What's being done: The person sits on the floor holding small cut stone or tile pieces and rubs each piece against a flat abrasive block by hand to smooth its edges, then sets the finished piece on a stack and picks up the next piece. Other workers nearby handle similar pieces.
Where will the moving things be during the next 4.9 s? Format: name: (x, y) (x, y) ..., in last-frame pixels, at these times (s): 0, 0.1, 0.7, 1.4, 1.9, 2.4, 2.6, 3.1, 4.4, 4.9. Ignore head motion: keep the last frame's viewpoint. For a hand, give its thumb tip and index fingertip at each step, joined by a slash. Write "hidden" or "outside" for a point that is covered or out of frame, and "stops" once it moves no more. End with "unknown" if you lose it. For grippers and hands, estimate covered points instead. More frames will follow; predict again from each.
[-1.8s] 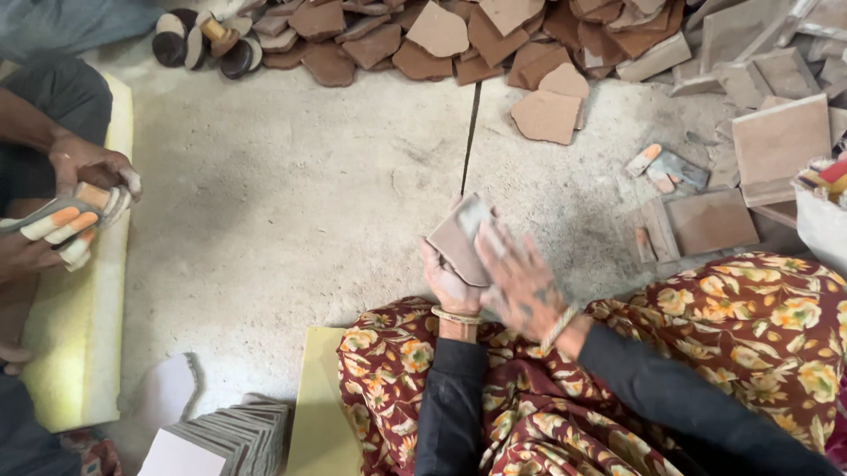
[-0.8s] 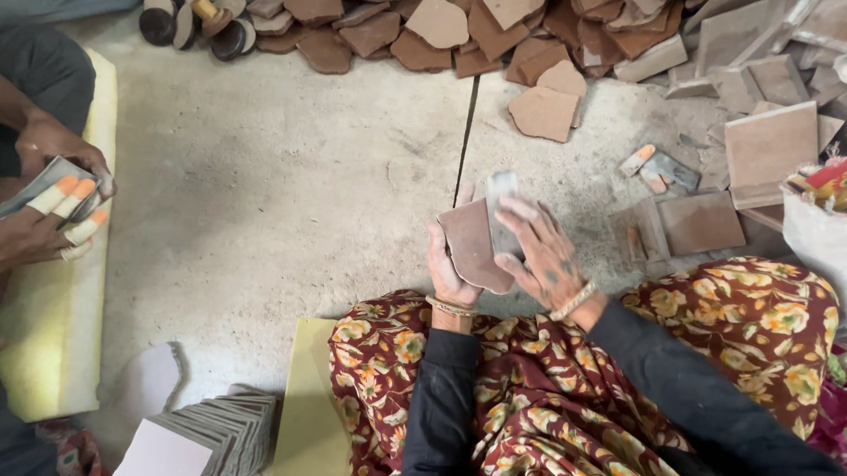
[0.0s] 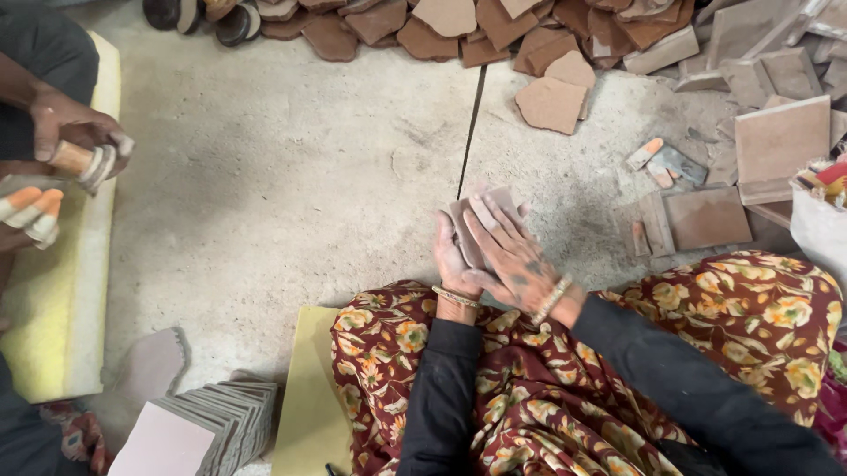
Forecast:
grey folded abrasive strip: (494, 212) (493, 215) (461, 234) (491, 194) (488, 195) (485, 166) (486, 188) (462, 222) (441, 227) (431, 211)
left hand: (433, 211)/(483, 188) (435, 213)/(483, 193) (441, 226)/(473, 198) (438, 217)/(464, 188) (418, 219)/(453, 185) (434, 222)/(479, 197) (424, 218)/(474, 195) (403, 229)/(449, 193) (411, 229)/(449, 194) (415, 236)/(443, 207)
right hand: (468, 276)/(471, 217) (462, 271)/(468, 211) (453, 284)/(442, 230) (469, 241)/(472, 190) (487, 238)/(490, 202) (490, 196)/(490, 174) (498, 225)/(493, 201) (459, 288)/(453, 237) (449, 292)/(443, 229) (446, 287)/(438, 226)

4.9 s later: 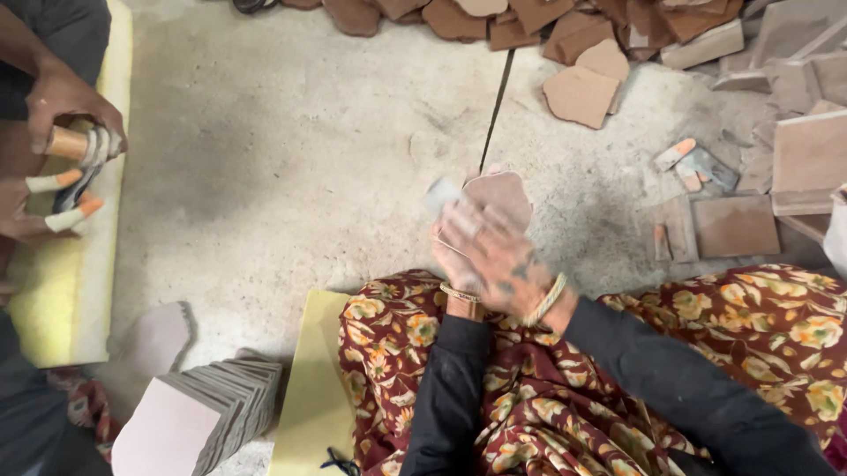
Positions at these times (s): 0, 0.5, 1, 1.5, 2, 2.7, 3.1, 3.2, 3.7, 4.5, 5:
pinkish-brown arch-shaped stone tile: (495, 208) (498, 213) (504, 216) (498, 252) (542, 233) (755, 232) (701, 226) (691, 228) (688, 254) (682, 261) (676, 269)
grey folded abrasive strip: (447, 201) (437, 225) (449, 231) (464, 255) (516, 266) (718, 243) (664, 247) (656, 257) (649, 291) (647, 302) (642, 314)
left hand: (427, 224)/(458, 196) (439, 208)/(491, 172) (437, 227)/(487, 191) (438, 262)/(480, 236) (477, 244)/(512, 193) (589, 264)/(584, 239) (494, 265)/(495, 242) (508, 254)/(499, 252) (510, 281)/(507, 262) (509, 269)/(500, 212) (484, 287)/(477, 259)
right hand: (458, 280)/(453, 217) (457, 306)/(447, 241) (471, 287)/(461, 236) (476, 292)/(478, 261) (566, 278)/(571, 231) (780, 273)/(783, 226) (730, 261)/(736, 214) (724, 267)/(731, 215) (724, 291)/(731, 234) (722, 297)/(734, 240) (713, 302)/(729, 248)

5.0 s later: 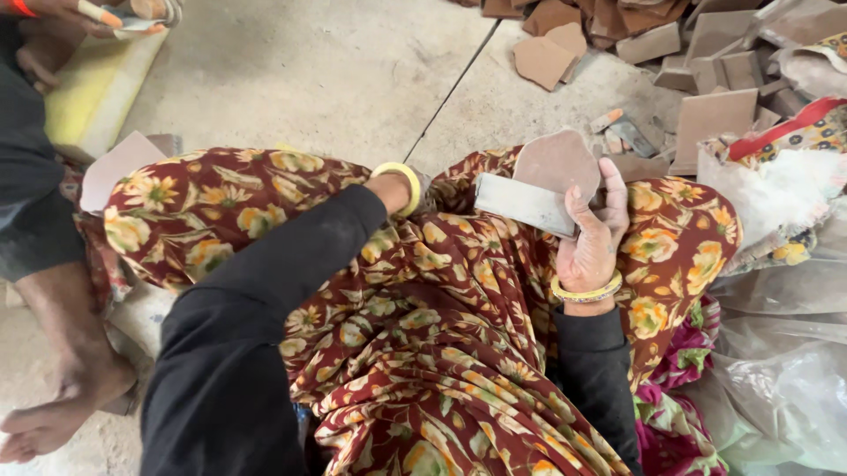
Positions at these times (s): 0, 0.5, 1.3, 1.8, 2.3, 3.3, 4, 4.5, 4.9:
pinkish-brown arch-shaped stone tile: (556, 168) (556, 173) (552, 176) (573, 175) (594, 201) (543, 215) (532, 222) (543, 225) (544, 226)
grey folded abrasive strip: (525, 205) (526, 208) (520, 215) (539, 219) (553, 256) (514, 279) (504, 283) (518, 287) (516, 292)
left hand: (426, 204)/(428, 183) (437, 195)/(434, 186) (376, 195)/(384, 191) (468, 221)/(485, 190) (481, 183)/(489, 170) (554, 91)/(553, 93) (520, 158)/(525, 149) (462, 226)/(478, 210) (495, 106)/(505, 91)
right hand: (574, 192)/(601, 160) (573, 195)/(601, 164) (568, 201)/(595, 167) (593, 210)/(625, 170) (616, 236)/(656, 190) (570, 249)/(610, 193) (560, 251)/(596, 199) (570, 255)/(605, 204) (570, 260)/(607, 205)

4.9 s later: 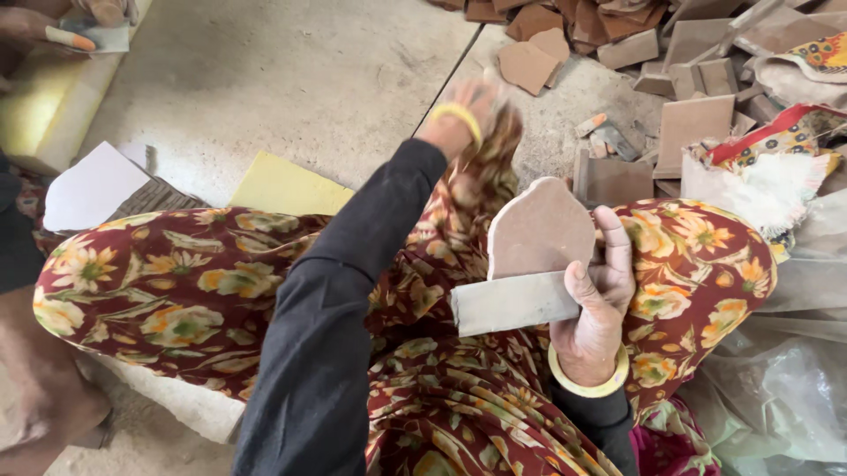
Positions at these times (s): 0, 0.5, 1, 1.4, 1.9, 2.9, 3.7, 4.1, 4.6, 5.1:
pinkish-brown arch-shaped stone tile: (541, 235) (536, 238) (496, 236) (495, 225) (455, 173) (432, 142) (420, 144) (424, 139) (412, 154) (421, 162)
grey folded abrasive strip: (515, 303) (509, 302) (474, 291) (479, 275) (430, 200) (413, 169) (402, 162) (394, 138) (401, 103) (407, 89)
left hand: (480, 112)/(489, 97) (419, 236)/(421, 230) (469, 273)/(470, 263) (452, 216)/(449, 217) (414, 149)/(465, 160) (381, 131)/(435, 116) (373, 132)/(428, 120) (384, 133)/(435, 116) (379, 143)/(417, 122) (384, 139)/(418, 120)
right hand: (570, 269)/(602, 213) (565, 268)/(592, 215) (518, 260)/(538, 219) (522, 239)/(533, 210) (458, 179)/(478, 159) (421, 187)/(424, 155) (400, 174)/(406, 147) (391, 181)/(404, 136) (384, 162)/(402, 123) (406, 140)/(416, 114)

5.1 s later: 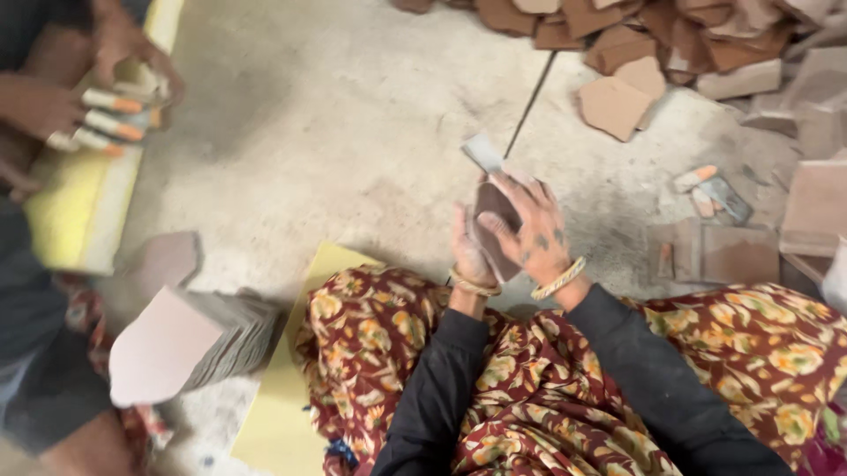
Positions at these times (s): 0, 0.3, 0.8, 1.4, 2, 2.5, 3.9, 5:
pinkish-brown arch-shaped stone tile: (496, 227) (528, 227) (520, 189) (528, 224) (502, 218) (513, 214) hidden (488, 235)
grey folded abrasive strip: (487, 157) (522, 160) (495, 211) (494, 195) (468, 231) (483, 211) (492, 188) (497, 191)
left hand: (454, 204)/(489, 176) (502, 191)/(532, 174) (479, 181)/(517, 167) (488, 194)/(518, 171) (453, 206)/(486, 175) (489, 217)/(507, 191) (511, 186)/(535, 173) (445, 212)/(485, 196)
right hand: (488, 217)/(498, 186) (518, 185)/(533, 159) (511, 241)/(510, 206) (503, 224)/(507, 198) (483, 266)/(489, 220) (489, 247)/(496, 195) (499, 229)/(510, 171) (504, 222)/(507, 186)

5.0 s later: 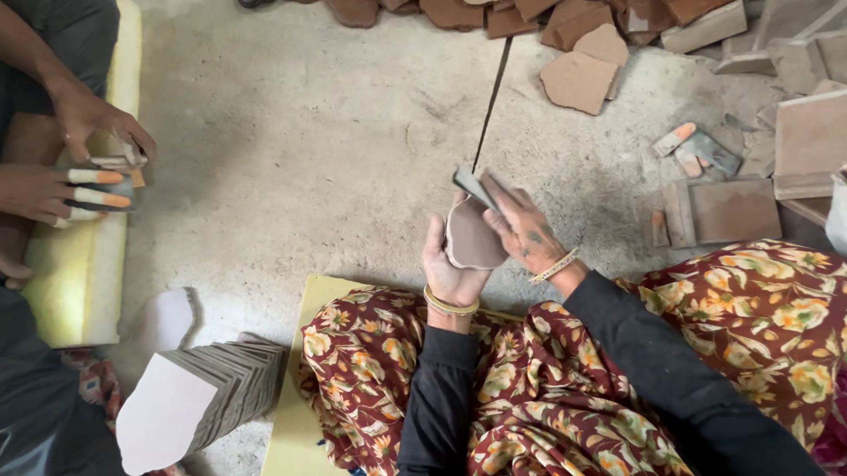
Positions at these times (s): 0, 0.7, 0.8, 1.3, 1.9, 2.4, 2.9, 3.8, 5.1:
pinkish-brown arch-shaped stone tile: (474, 235) (460, 233) (454, 218) (487, 199) hidden hidden (478, 241) (474, 228) (468, 224)
grey folded abrasive strip: (475, 189) (430, 214) (424, 236) (450, 211) (448, 200) (446, 211) (460, 169) (496, 235) (465, 267)
left hand: (427, 220)/(464, 196) (418, 234)/(447, 194) (430, 263)/(444, 214) (461, 204)/(486, 186) (454, 216)/(467, 183) (430, 219)/(455, 185) (431, 222)/(461, 188) (432, 232)/(448, 183) (408, 220)/(446, 172)
right hand: (486, 220)/(486, 182) (450, 260)/(446, 212) (445, 282)/(443, 228) (470, 237)/(465, 185) (455, 227)/(462, 175) (454, 225)/(467, 176) (471, 203)/(484, 161) (507, 261)/(506, 218) (475, 296)/(470, 238)

